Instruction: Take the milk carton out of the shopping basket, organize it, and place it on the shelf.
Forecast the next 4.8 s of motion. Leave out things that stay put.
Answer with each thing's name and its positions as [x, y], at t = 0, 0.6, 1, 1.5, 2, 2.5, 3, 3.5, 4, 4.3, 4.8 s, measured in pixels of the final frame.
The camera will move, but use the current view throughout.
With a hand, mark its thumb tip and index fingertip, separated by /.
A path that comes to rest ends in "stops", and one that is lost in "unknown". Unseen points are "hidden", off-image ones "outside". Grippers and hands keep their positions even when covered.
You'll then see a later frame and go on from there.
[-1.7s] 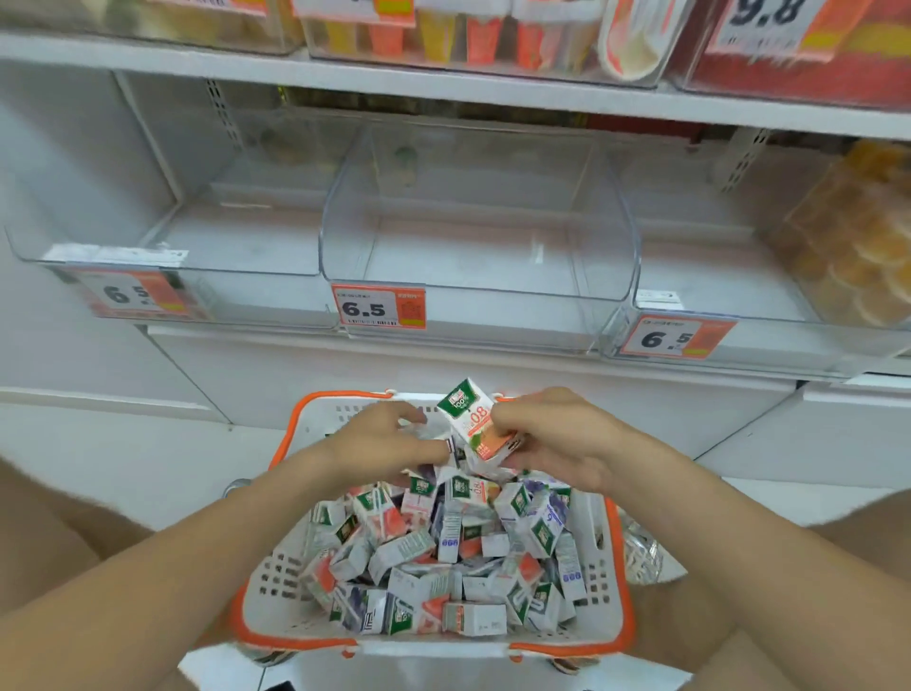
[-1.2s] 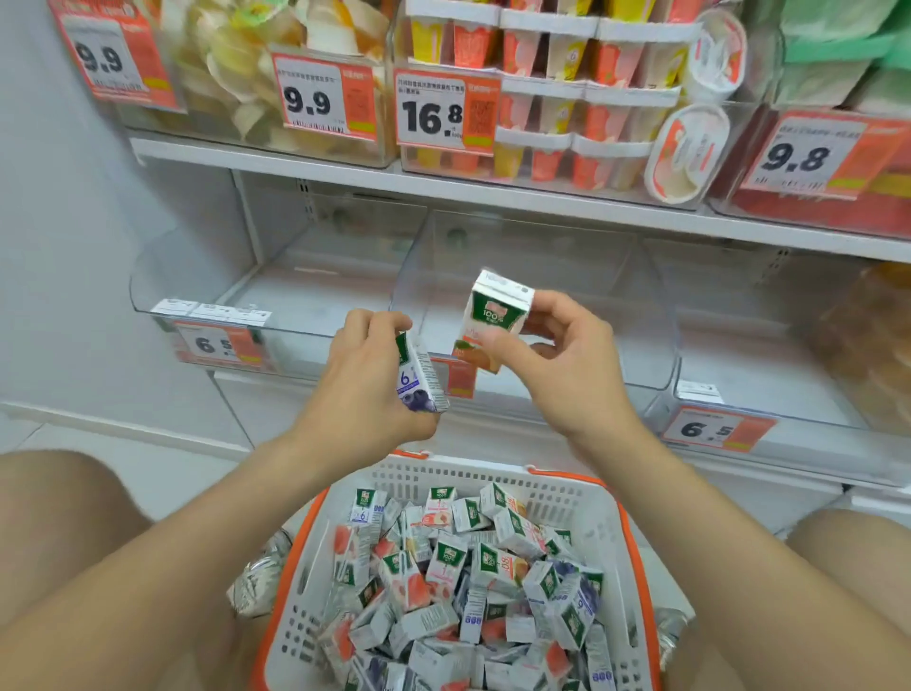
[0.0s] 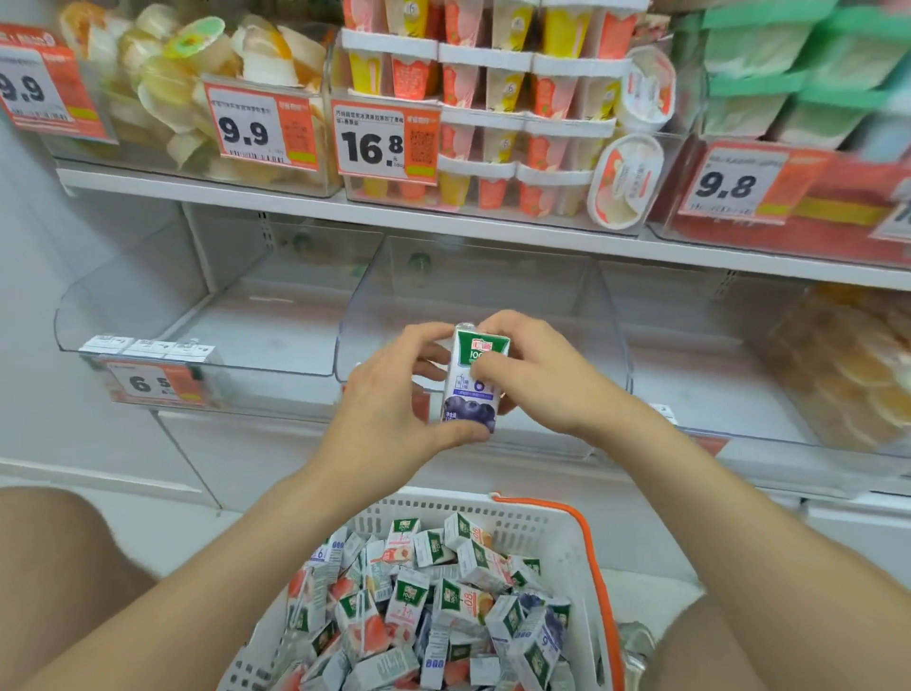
purple and white drink carton: [474, 379] [730, 359] [685, 422] stops
purple and white drink carton: [537, 648] [537, 648] [537, 648] [537, 648] [535, 637] [533, 625] [513, 525] [559, 438] [753, 355] [747, 429] [738, 434]
orange and white drink carton: [461, 604] [461, 604] [461, 604] [461, 604] [461, 604] [470, 600] [450, 530] [476, 452] [594, 414] [600, 434] [575, 427]
left hand: [491, 439]/[462, 331] [606, 483]/[632, 419] [596, 501]/[622, 437] [539, 525]/[546, 529] [440, 603]/[469, 578] [472, 619]/[469, 566] [464, 531]/[467, 499] [490, 431]/[498, 405] [620, 404]/[612, 364] [628, 427]/[620, 386] [578, 412]/[580, 384]
right hand: [471, 365]/[469, 352] [730, 354]/[727, 322] [711, 419]/[675, 422] [617, 472]/[603, 490] [563, 629]/[576, 624] [547, 661]/[559, 612] [504, 581]/[503, 475] [546, 423]/[574, 423] [758, 364]/[775, 323] [765, 427]/[751, 417] [692, 379]/[672, 363]

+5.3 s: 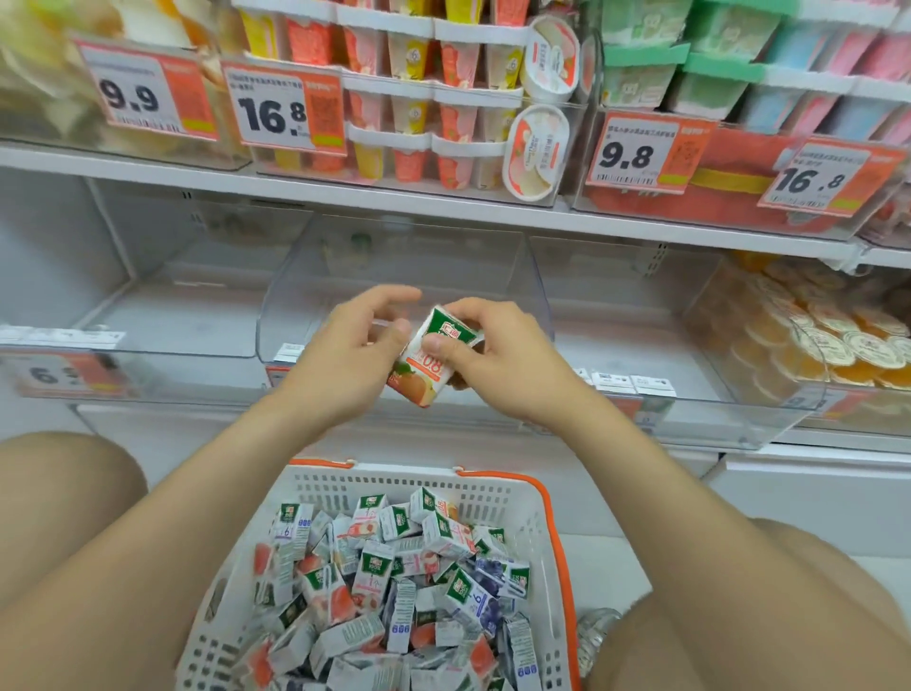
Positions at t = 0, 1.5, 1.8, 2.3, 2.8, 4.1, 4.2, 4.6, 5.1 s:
orange and white drink carton: [431, 356] [344, 366] stops
pink peach drink carton: [373, 576] [373, 576] [373, 576] [370, 569] [395, 532] [142, 361] [149, 370] stops
pink peach drink carton: [329, 596] [329, 596] [329, 596] [327, 603] [330, 557] [28, 282] [44, 288] [125, 263] [183, 359]
left hand: [398, 320]/[422, 295] [279, 596]/[307, 595] [286, 623]/[329, 575] [329, 581]/[326, 556] [321, 559]/[326, 525] [27, 255]/outside [37, 260]/[9, 297] [30, 250]/[65, 280] [104, 350]/[133, 336]
right hand: [431, 338]/[431, 322] [424, 589]/[420, 599] [361, 649]/[368, 624] [370, 654]/[361, 610] [398, 489]/[359, 494] [136, 333]/[121, 298] [142, 337]/[141, 301] [138, 283]/[144, 255] [200, 339]/[197, 334]

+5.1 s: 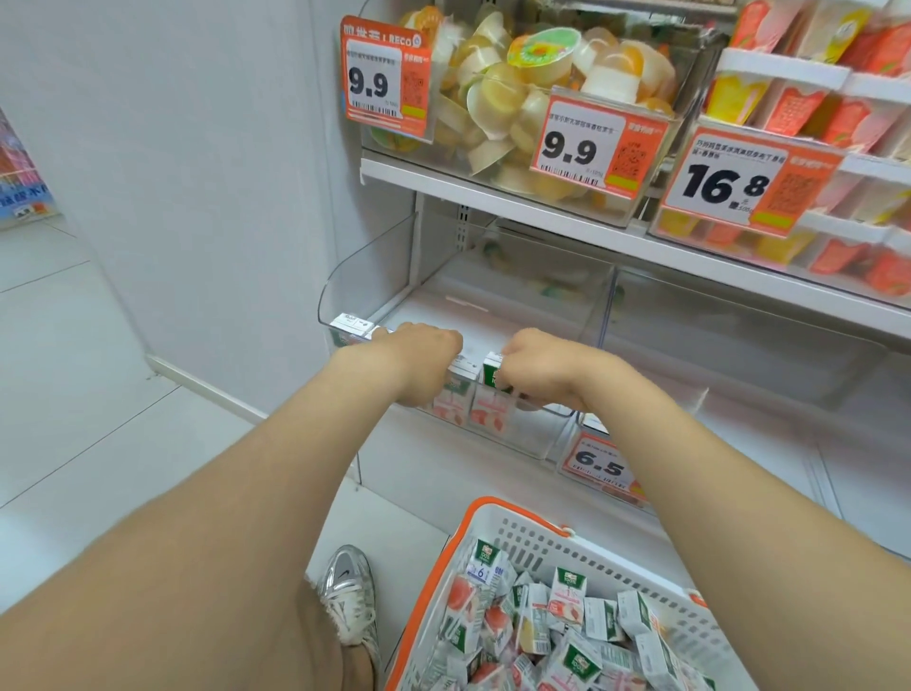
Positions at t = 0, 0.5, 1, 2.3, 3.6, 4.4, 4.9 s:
pink peach drink carton: hidden hidden outside outside [558, 349] [532, 419] [532, 419]
pink peach drink carton: hidden hidden outside [624, 685] [683, 462] [644, 423] [406, 299]
left hand: [429, 364]/[446, 354] [480, 374]/[491, 347] [529, 594]/[528, 598] outside [543, 342]/[554, 319] [506, 340]/[523, 338] [389, 345]/[323, 291]
right hand: [517, 379]/[519, 376] [523, 359]/[508, 348] [666, 627]/[642, 627] outside/[612, 653] [672, 449]/[668, 388] [632, 408]/[637, 368] [416, 290]/[420, 267]

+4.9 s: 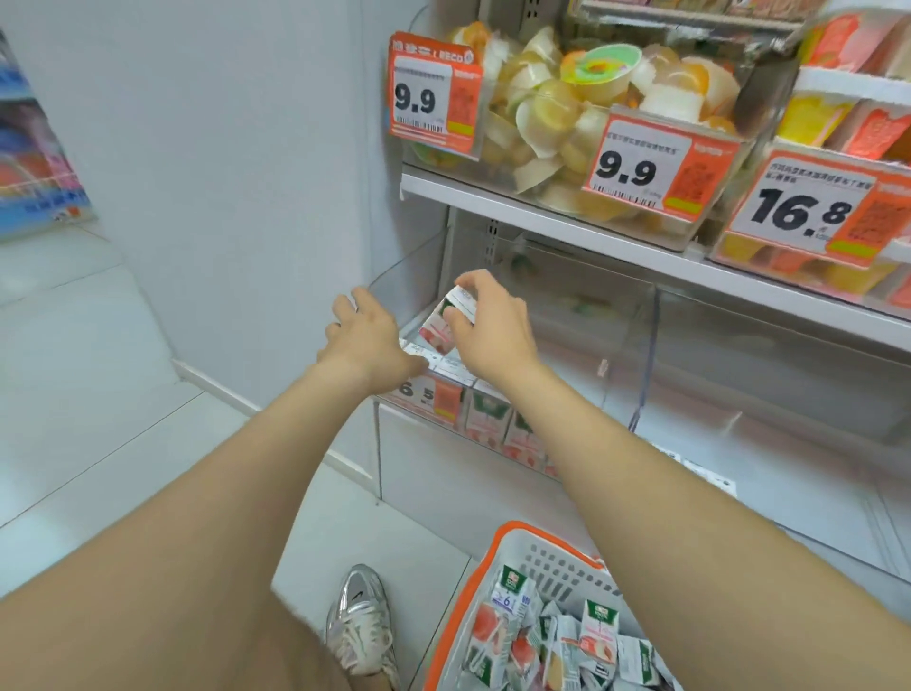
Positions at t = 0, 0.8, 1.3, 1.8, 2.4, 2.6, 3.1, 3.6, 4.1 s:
pink peach drink carton: [447, 321] [402, 331] [408, 332] [408, 332] [408, 332] [408, 332] [408, 332] [390, 329] [399, 329]
left hand: [425, 366]/[359, 308] [430, 363]/[346, 313] [483, 402]/[485, 365] [466, 396]/[480, 364] [448, 375]/[389, 318] [461, 381]/[384, 311] [469, 385]/[350, 317] [456, 385]/[381, 350] [450, 384]/[383, 352]
right hand: [454, 310]/[459, 285] [430, 329]/[426, 340] [601, 435]/[597, 421] [594, 404]/[593, 409] [474, 355]/[491, 372] [495, 341]/[527, 405] [456, 333]/[470, 358] [393, 319]/[409, 335] [456, 308]/[442, 327]

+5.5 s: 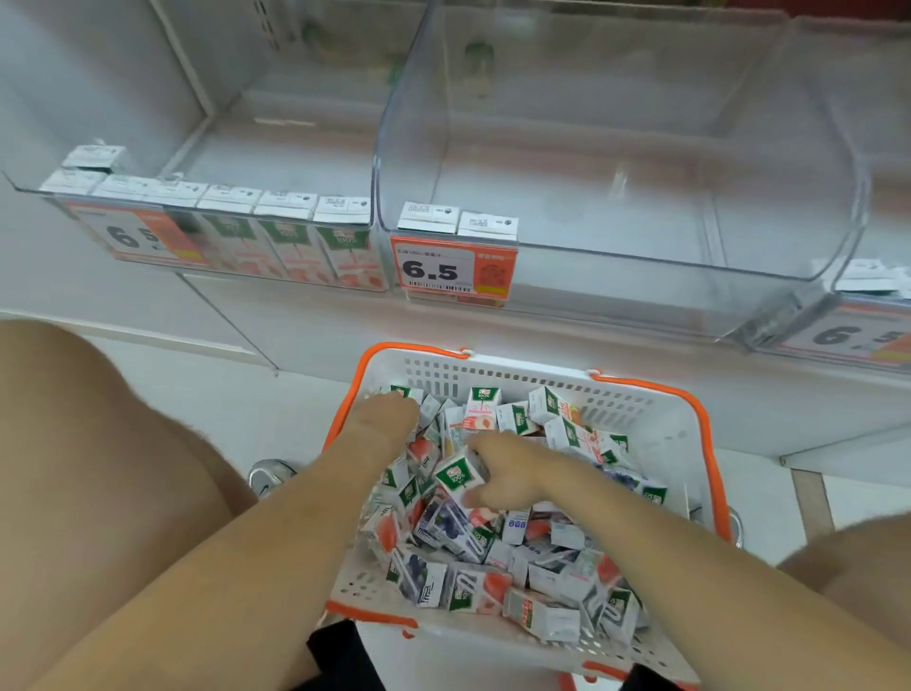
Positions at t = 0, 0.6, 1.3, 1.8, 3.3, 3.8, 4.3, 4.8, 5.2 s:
pink peach drink carton: [464, 484] [482, 392] [152, 95] [146, 160] stops
pink peach drink carton: hidden [394, 429] [84, 169] [28, 115] [173, 169] [191, 170] stops
purple and white drink carton: [406, 398] [406, 398] [406, 398] [406, 398] [406, 398] [406, 398] [409, 403] [412, 409] [415, 413]
left hand: [378, 430]/[397, 417] [408, 409]/[395, 397] [28, 93]/[46, 153] outside [120, 219]/[116, 171] [327, 371]/[341, 345] [377, 424]/[401, 401] [379, 414]/[405, 394] [389, 413]/[413, 395]
right hand: [464, 499]/[467, 466] [470, 335]/[514, 373] [187, 124]/[126, 19] [151, 159]/[141, 172] [196, 163]/[222, 189] [381, 396]/[377, 397] [516, 436]/[508, 437] [499, 441]/[471, 405] [476, 407]/[480, 383]

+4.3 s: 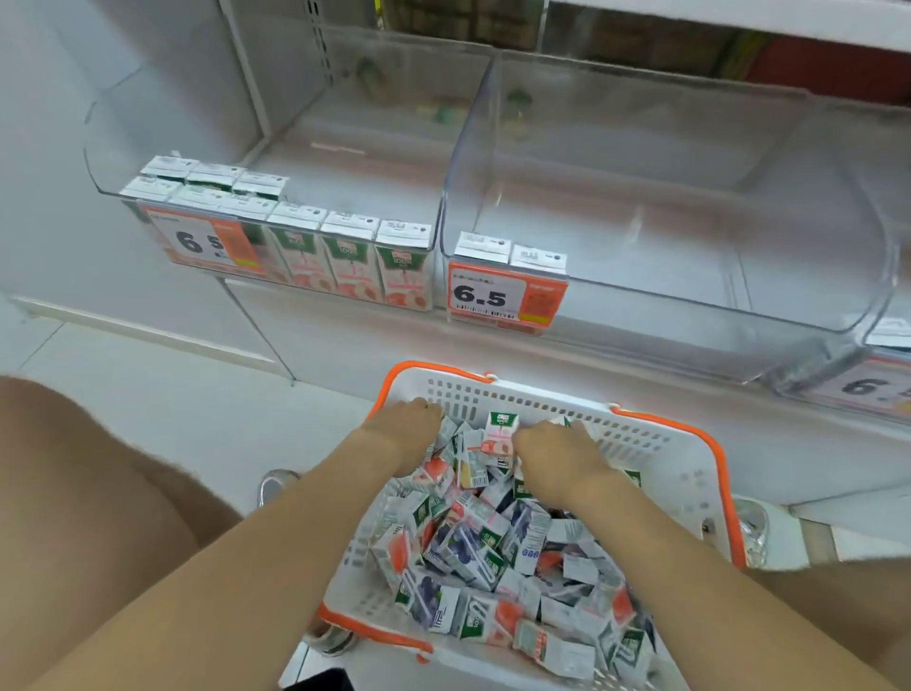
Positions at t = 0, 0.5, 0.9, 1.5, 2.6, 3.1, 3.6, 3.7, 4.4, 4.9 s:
pink peach drink carton: [498, 435] [500, 427] [498, 422] [515, 386] [319, 171] [315, 174] [309, 177] [309, 177] hidden hidden
purple and white drink carton: [420, 432] [428, 432] [434, 432] [440, 417] [209, 157] [247, 150] [543, 201] [601, 204] outside outside
left hand: [400, 440]/[424, 419] [401, 430]/[427, 413] [411, 430]/[434, 414] [467, 404]/[468, 378] [189, 100]/[192, 93] [228, 86]/[220, 59] [532, 140]/[536, 134] [594, 142]/[600, 136] outside [888, 366]/[885, 334]
right hand: [538, 462]/[529, 463] [518, 467]/[491, 428] [501, 430]/[506, 407] [474, 421]/[518, 374] [317, 170]/[324, 146] [306, 89]/[270, 62] [576, 185]/[564, 171] [641, 173]/[616, 176] outside outside

